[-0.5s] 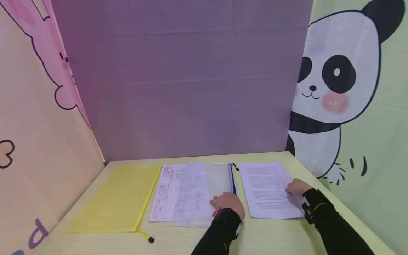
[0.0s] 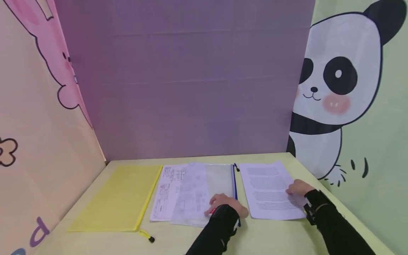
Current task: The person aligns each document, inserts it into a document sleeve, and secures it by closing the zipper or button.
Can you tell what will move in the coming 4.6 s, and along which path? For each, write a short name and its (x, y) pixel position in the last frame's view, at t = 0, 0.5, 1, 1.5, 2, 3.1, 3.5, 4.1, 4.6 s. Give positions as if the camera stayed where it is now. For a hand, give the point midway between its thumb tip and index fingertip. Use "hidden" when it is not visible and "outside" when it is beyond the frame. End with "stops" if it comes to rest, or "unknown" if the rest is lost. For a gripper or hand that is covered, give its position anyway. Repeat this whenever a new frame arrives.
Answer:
white printed text document: (270, 190) (271, 187) (268, 174) (266, 176) (267, 179) (262, 190) (262, 192) (256, 192) (253, 192)
right hand: (293, 190) (293, 183) (288, 175) (286, 178) (289, 180) (277, 190) (278, 192) (272, 191) (270, 191)

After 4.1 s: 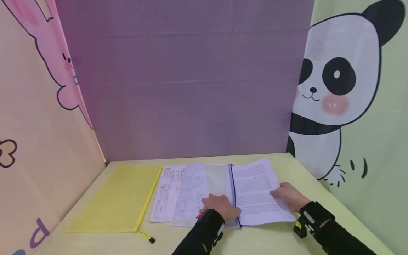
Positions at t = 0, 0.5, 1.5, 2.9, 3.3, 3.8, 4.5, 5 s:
white printed text document: (256, 192) (253, 192) (250, 192) (238, 193) (239, 191) (239, 190) (239, 191) (244, 189)
right hand: (272, 191) (269, 191) (273, 196) (262, 199) (263, 198) (261, 198) (262, 198) (268, 198)

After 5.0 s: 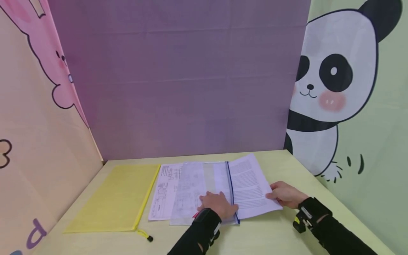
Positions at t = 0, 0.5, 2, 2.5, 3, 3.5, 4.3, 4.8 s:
white printed text document: (242, 187) (246, 186) (259, 181) (264, 172) (259, 177) (257, 186) (248, 186) (237, 188)
right hand: (266, 195) (270, 194) (286, 190) (288, 186) (281, 190) (281, 199) (270, 198) (259, 198)

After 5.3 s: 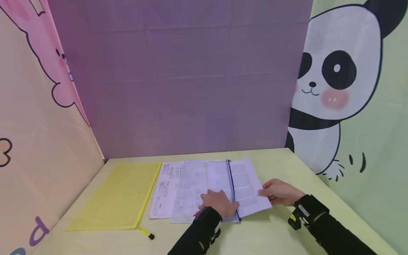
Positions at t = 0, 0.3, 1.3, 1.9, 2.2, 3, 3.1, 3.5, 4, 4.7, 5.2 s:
white printed text document: (234, 187) (234, 188) (225, 188) (224, 188) (218, 188) (214, 188) (214, 188) (210, 188) (206, 189) stops
right hand: (259, 194) (262, 195) (253, 196) (252, 197) (246, 198) (242, 201) (242, 201) (239, 199) (236, 200) (235, 199) (236, 203)

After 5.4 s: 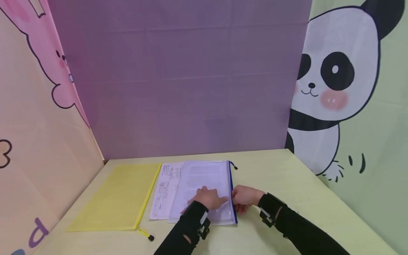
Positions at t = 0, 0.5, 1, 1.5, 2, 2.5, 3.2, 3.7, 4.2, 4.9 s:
left hand: (223, 197) (214, 197) (212, 202) (210, 204) (210, 205) unknown
right hand: (234, 205) (236, 212) (248, 194) (255, 183) (258, 187) (263, 187) (257, 190) (255, 192) (251, 195) (249, 198)

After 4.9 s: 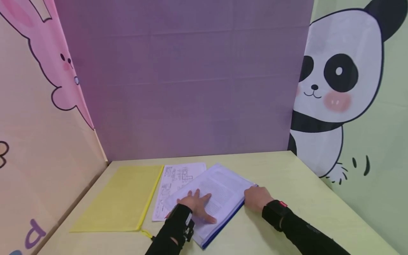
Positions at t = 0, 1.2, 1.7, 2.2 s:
right hand: (251, 200) (248, 204) (245, 211) (245, 205)

